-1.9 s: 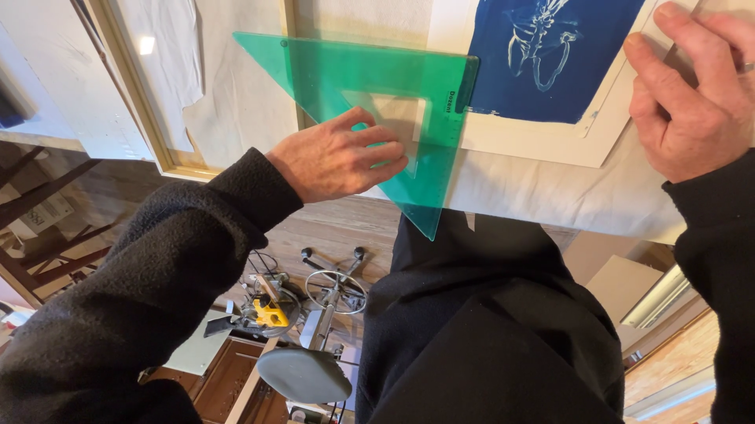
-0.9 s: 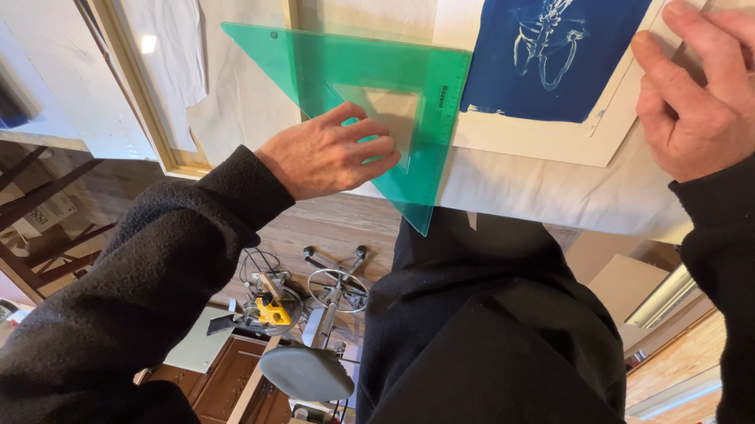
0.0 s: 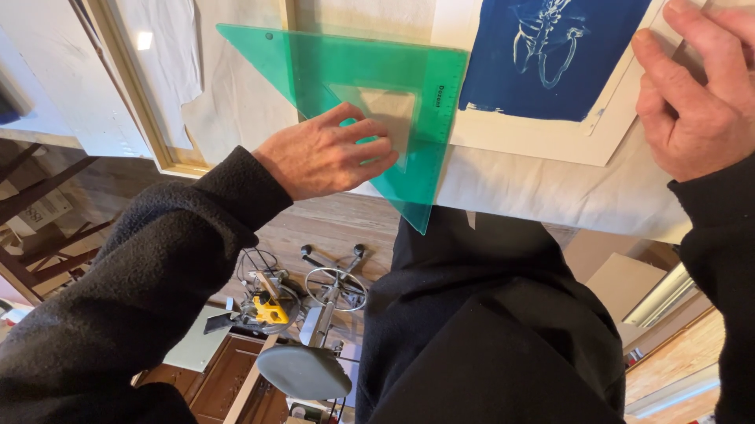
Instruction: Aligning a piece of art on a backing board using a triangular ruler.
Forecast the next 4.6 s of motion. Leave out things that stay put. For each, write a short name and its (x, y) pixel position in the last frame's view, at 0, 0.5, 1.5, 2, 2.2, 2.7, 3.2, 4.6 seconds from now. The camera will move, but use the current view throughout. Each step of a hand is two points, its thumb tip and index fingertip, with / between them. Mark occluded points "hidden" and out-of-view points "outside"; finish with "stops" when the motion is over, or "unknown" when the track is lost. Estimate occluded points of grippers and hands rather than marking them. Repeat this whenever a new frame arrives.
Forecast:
blue botanical art print: (547, 40) (549, 38) (546, 39) (550, 22) stops
right hand: (665, 61)/(639, 36) (666, 63)/(640, 36) (660, 63)/(637, 38) (606, 83)/(631, 38) stops

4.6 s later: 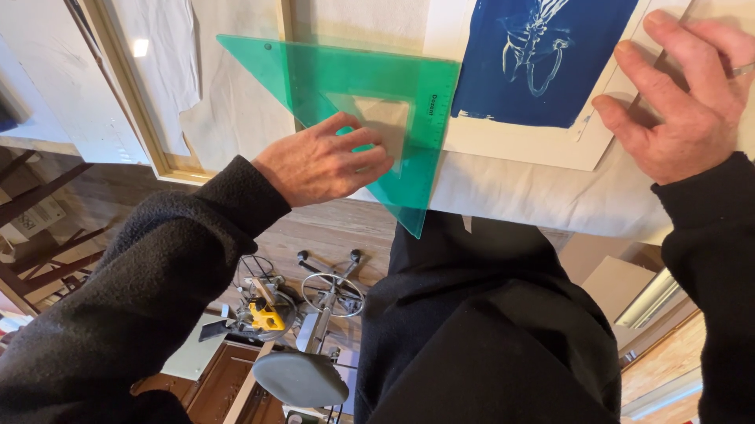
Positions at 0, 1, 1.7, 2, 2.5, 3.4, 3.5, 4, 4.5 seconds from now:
right hand: (597, 92)/(620, 51) (596, 92)/(621, 52) (596, 91)/(619, 51) (597, 90)/(619, 52) (587, 97)/(621, 55) stops

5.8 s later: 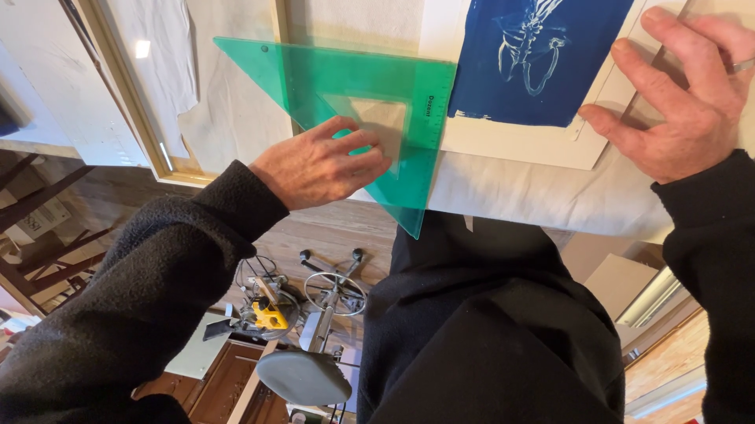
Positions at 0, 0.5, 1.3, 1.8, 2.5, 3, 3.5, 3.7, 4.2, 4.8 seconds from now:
right hand: (582, 99)/(614, 52) (582, 98)/(616, 52) (579, 100)/(616, 50) (569, 106)/(617, 47) (560, 114)/(604, 44) stops

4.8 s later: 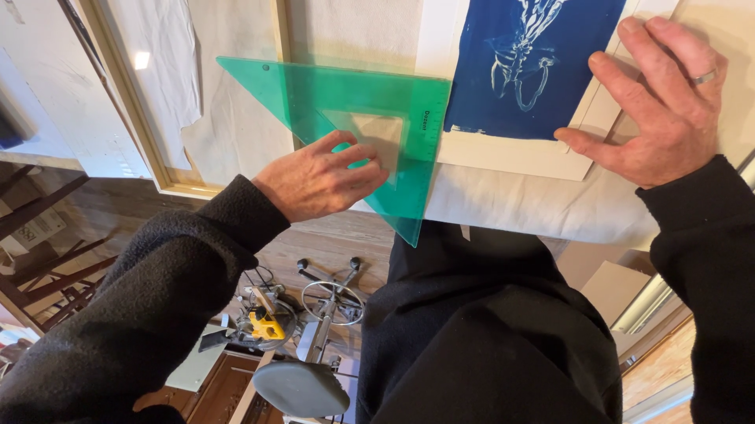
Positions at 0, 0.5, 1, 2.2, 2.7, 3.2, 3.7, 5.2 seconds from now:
green triangular ruler: (361, 126) (362, 125) (363, 128) (454, 156) stops
blue botanical art print: (527, 46) (527, 46) (526, 48) (512, 35) (510, 35) stops
left hand: (357, 174)/(381, 166) (356, 174)/(382, 166) (356, 175)/(380, 166) (445, 200)/(458, 196) (449, 199)/(463, 194) stops
right hand: (552, 123)/(594, 59) (553, 125)/(593, 61) (553, 123)/(592, 60) (544, 117)/(578, 49) (544, 115)/(574, 52) stops

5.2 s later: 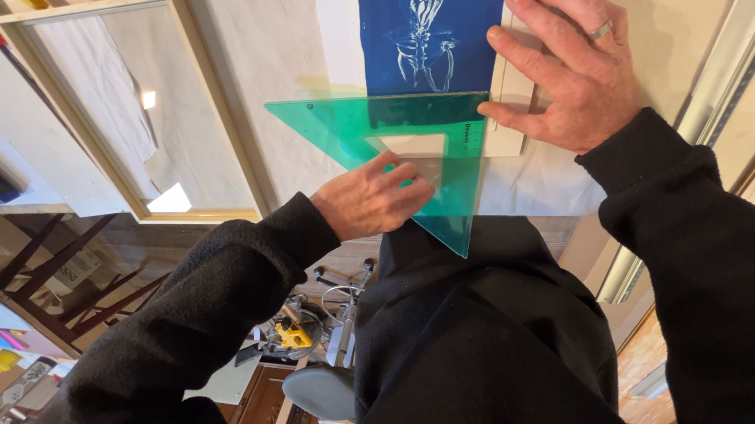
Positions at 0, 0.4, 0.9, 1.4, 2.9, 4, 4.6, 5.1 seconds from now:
green triangular ruler: (408, 148) (409, 150) (382, 153) (296, 34) (415, 19) outside stops
blue botanical art print: (426, 26) (427, 27) (434, 24) (453, 34) (476, 28) (479, 36) stops
left hand: (411, 190)/(424, 183) (412, 191)/(425, 184) (379, 200)/(408, 187) (316, 98)/(325, 101) (481, 55)/outside (484, 29)/outside stops
right hand: (480, 98)/(491, 35) (480, 102)/(491, 39) (503, 81)/(495, 39) (514, 80)/(507, 45) (534, 78)/(527, 38) (535, 77)/(530, 44) stops

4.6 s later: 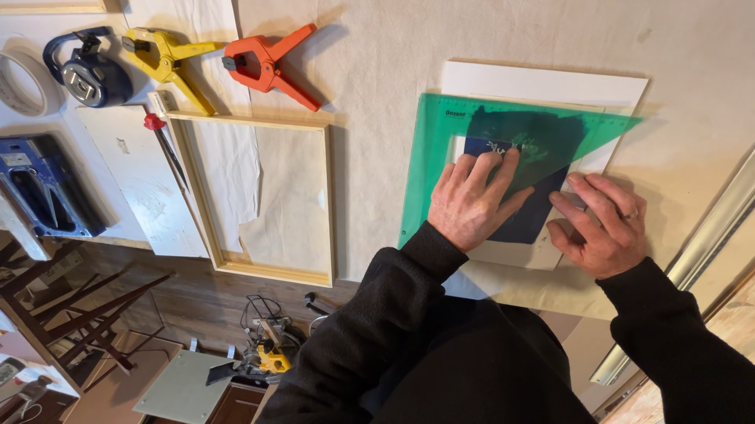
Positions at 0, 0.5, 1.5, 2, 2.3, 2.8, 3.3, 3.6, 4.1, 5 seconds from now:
green triangular ruler: (485, 153) (485, 153) (484, 153) (483, 152) (485, 152) (500, 151) stops
blue botanical art print: (517, 174) (516, 175) (514, 174) (514, 174) (513, 175) (499, 170) (495, 168) stops
left hand: (524, 185)/(514, 149) (524, 185)/(514, 149) (523, 183)/(513, 150) (522, 182)/(512, 148) (523, 179)/(514, 146) (542, 187)/(531, 153) (548, 184)/(536, 149) stops
right hand: (552, 214)/(554, 195) (552, 214)/(554, 195) (552, 213)/(552, 195) (550, 213)/(551, 195) (552, 214)/(552, 193) (538, 213)/(540, 189) (535, 212)/(537, 191) stops

